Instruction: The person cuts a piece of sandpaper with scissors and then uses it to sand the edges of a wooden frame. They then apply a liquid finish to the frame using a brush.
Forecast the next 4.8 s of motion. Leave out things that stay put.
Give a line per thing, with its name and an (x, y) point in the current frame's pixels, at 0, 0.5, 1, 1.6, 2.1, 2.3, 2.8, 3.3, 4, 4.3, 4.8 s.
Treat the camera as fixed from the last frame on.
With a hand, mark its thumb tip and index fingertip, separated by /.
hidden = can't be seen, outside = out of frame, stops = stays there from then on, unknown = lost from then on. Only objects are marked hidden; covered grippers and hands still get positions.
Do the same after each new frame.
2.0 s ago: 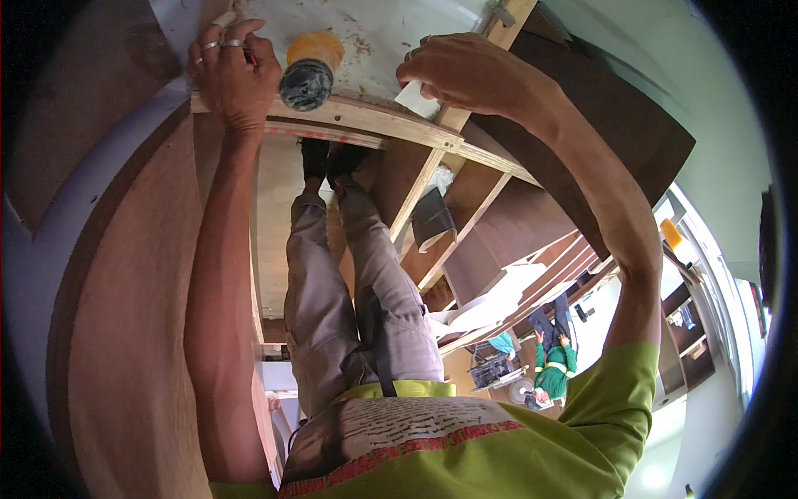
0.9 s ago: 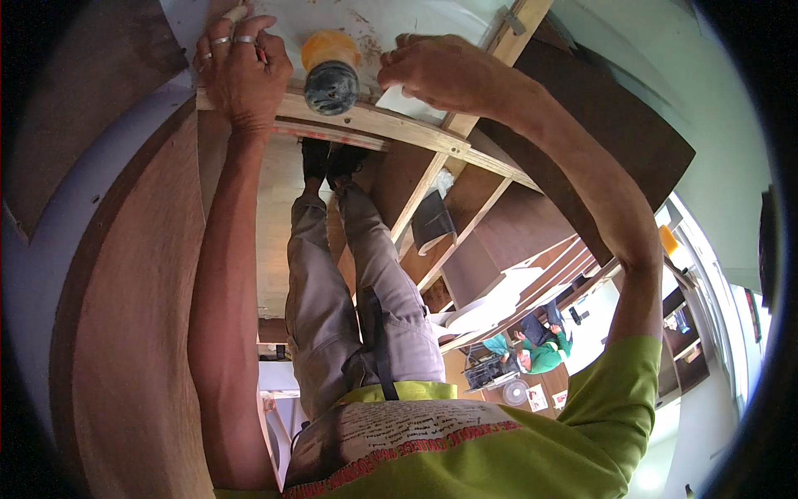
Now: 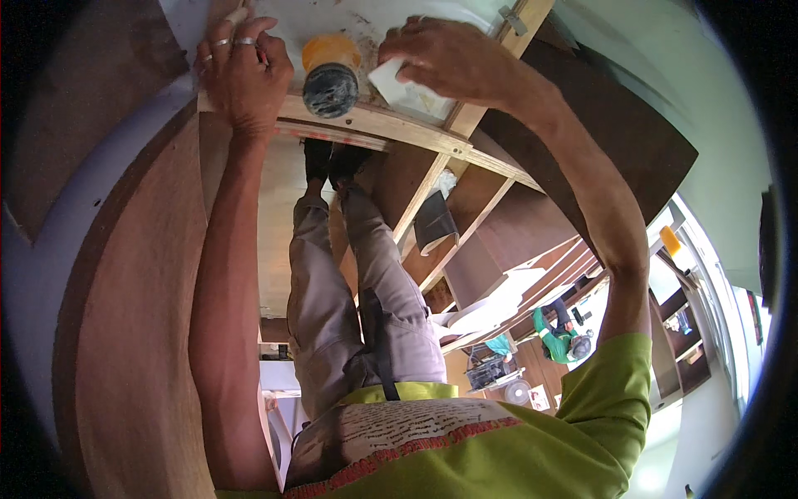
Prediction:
notched white and brown laminate strip: (394, 82) (409, 113) (398, 105) (393, 59) (398, 90) (389, 62) (432, 80) (472, 22) (426, 178) (429, 209) (462, 176)
left hand: (269, 44)/(268, 20) (271, 40)/(269, 17) (260, 40)/(265, 20) (260, 38)/(265, 21) (263, 39)/(266, 22) (267, 41)/(266, 21) (262, 39)/(262, 27) (254, 47)/(262, 25) (248, 58)/(254, 41) (244, 56)/(247, 39) (236, 117)/(235, 102)
right hand: (404, 74)/(387, 58) (416, 100)/(393, 90) (403, 91)/(380, 83) (402, 66)/(392, 49) (393, 81)/(371, 61) (399, 66)/(385, 42) (431, 65)/(417, 50) (514, 55)/(507, 33) (442, 236)/(441, 214) (438, 229)/(438, 214) (489, 199)/(476, 196)

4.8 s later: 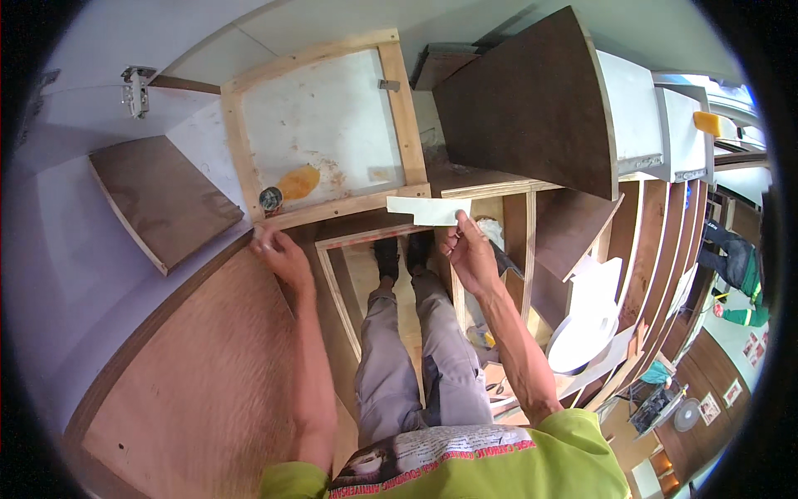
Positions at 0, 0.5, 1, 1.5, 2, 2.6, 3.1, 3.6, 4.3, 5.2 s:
bottle of amber glue with black cap: (291, 187) (291, 187) (291, 187) (291, 187) (291, 187) (291, 187) (291, 187) (291, 187) (328, 178) (334, 207)
notched white and brown laminate strip: (430, 210) (405, 244) (389, 281) (353, 255) (281, 274) (282, 189) (286, 144) (279, 176) stops
small dark glue spreader: (389, 85) (389, 85) (389, 85) (389, 85) (389, 85) (389, 85) (391, 81) (415, 82) (417, 181) (394, 200)
left hand: (282, 234)/(278, 226) (403, 277)/(403, 263) (404, 301)/(413, 280) (376, 284)/(383, 261) (310, 297)/(317, 276) (258, 176)/(253, 168) (282, 171)/(270, 153) (292, 189)/(262, 168) (317, 176)/(307, 153) (292, 204)/(320, 170)
right hand: (465, 216)/(455, 220) (423, 269)/(411, 262) (415, 314)/(404, 314) (473, 253)/(473, 271) (430, 265)/(421, 254) (432, 128)/(431, 121) (399, 83)/(404, 72) (425, 85)/(425, 83) (429, 177)/(422, 172) (408, 201)/(400, 200)

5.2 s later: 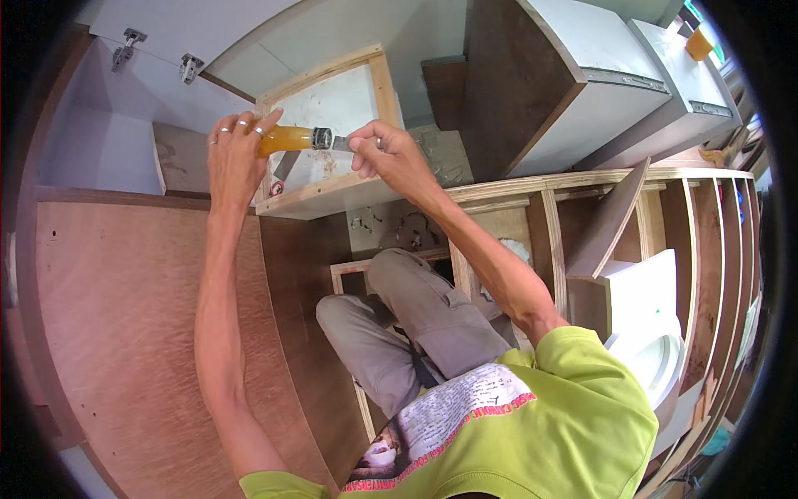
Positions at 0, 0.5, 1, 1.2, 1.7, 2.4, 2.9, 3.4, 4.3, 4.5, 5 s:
bottle of amber glue with black cap: (284, 138) (281, 144) (279, 152) (280, 151) (286, 156) (307, 154) (283, 159) (277, 160) (282, 154) stops
small dark glue spreader: (343, 143) (336, 147) (334, 151) (334, 152) (339, 156) (342, 141) (342, 67) (353, 63) stops
left hand: (259, 142)/(278, 109) (258, 148)/(275, 115) (253, 153)/(273, 122) (255, 156)/(274, 122) (256, 160)/(278, 130) (291, 163)/(296, 135) (301, 148)/(281, 152) (301, 149)/(268, 153) (307, 148)/(268, 146) stops

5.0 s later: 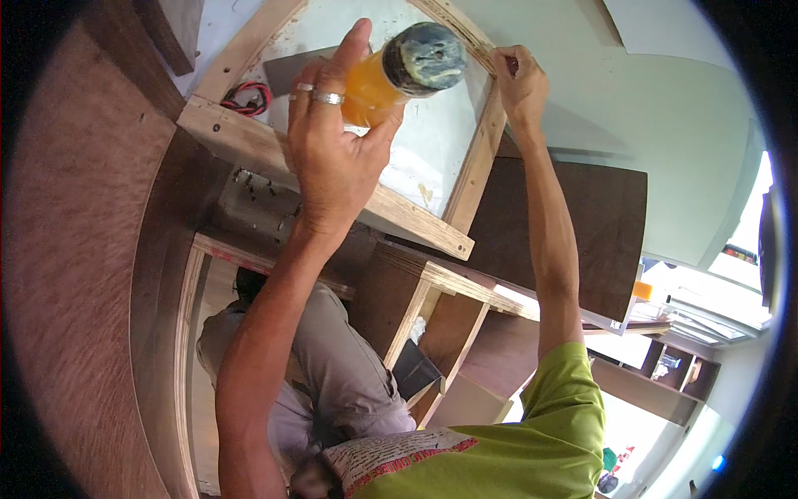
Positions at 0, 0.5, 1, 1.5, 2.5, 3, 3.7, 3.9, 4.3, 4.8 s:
bottle of amber glue with black cap: (385, 79) (382, 78) (385, 79) (387, 77) (381, 79) (345, 74) (471, 160) (459, 157) (479, 131) (465, 115)
small dark glue spreader: (491, 54) (492, 52) (489, 56) (495, 60) (501, 58) (509, 114) (502, 217) (494, 221) (510, 205) (507, 181)
left hand: (394, 105)/(370, 34) (391, 104)/(368, 34) (393, 104)/(372, 34) (394, 105)/(376, 32) (391, 105)/(369, 33) (385, 92)/(351, 65) (433, 150)/(495, 130) (419, 145)/(490, 135) (447, 101)/(512, 122) (433, 88)/(494, 107)
right hand: (495, 54)/(500, 54) (499, 52)/(504, 54) (499, 60)/(503, 60) (503, 64)/(507, 63) (507, 58)/(508, 57) (515, 133)/(515, 125) (511, 234)/(501, 224) (504, 234)/(493, 231) (521, 216)/(504, 211) (517, 194)/(500, 189)

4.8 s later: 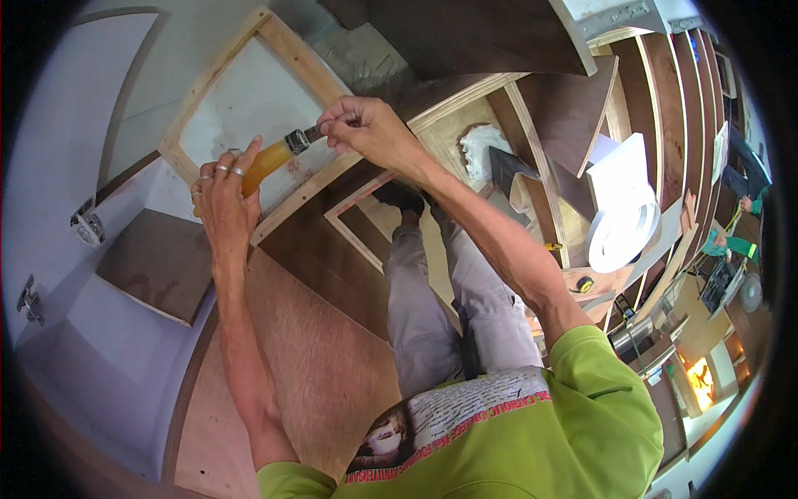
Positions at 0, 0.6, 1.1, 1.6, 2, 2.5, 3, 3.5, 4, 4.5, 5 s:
bottle of amber glue with black cap: (263, 165) (262, 167) (267, 166) (273, 167) (281, 167) (248, 185) (271, 195) stops
small dark glue spreader: (313, 132) (306, 134) (310, 135) (313, 135) (320, 133) (363, 124) (367, 140) (365, 139) (376, 133) (385, 132) (377, 130)
left hand: (249, 187)/(258, 139) (246, 191)/(255, 145) (249, 193)/(260, 145) (252, 189)/(265, 145) (267, 190)/(274, 147) (262, 165)/(240, 163) (285, 170)/(253, 170) (288, 168)/(249, 174) (278, 171)/(245, 177) (287, 170)/(247, 178) (290, 169)/(248, 176)
right hand: (325, 127)/(323, 129) (315, 127)/(313, 132) (318, 130)/(315, 133) (322, 130)/(320, 133) (324, 129)/(323, 130) (372, 117)/(367, 115) (380, 142)/(374, 135) (376, 136)/(372, 130) (391, 133)/(382, 127) (402, 134)/(388, 125) (393, 132)/(379, 125)

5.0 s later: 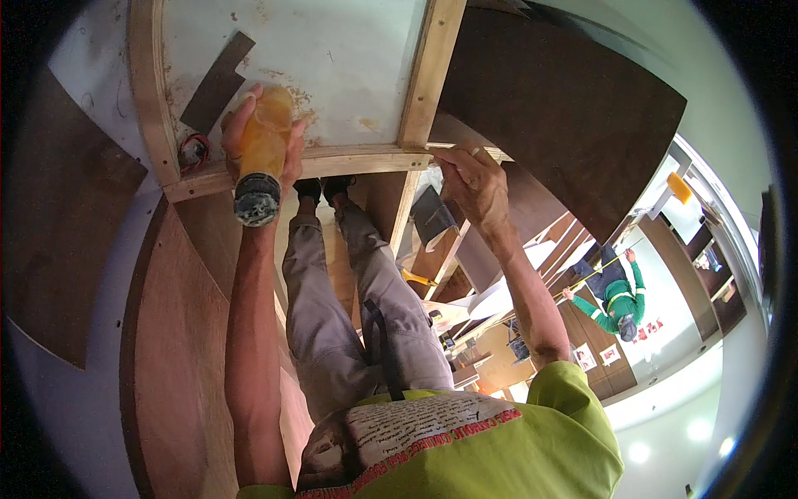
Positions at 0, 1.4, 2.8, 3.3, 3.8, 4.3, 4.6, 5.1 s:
bottle of amber glue with black cap: (264, 148) (275, 144) (284, 142) (278, 143) (277, 143) (275, 144) (272, 144) (261, 141)
small dark glue spreader: (425, 150) (403, 142) (408, 144) (400, 146) (396, 153) (405, 143) (407, 149) (430, 145)
right hand: (441, 165)/(433, 149) (416, 155)/(411, 144) (416, 137)/(418, 137) (412, 142)/(413, 141) (408, 154)/(409, 153) (415, 136)/(416, 133) (420, 147)/(421, 143) (440, 151)/(443, 145)

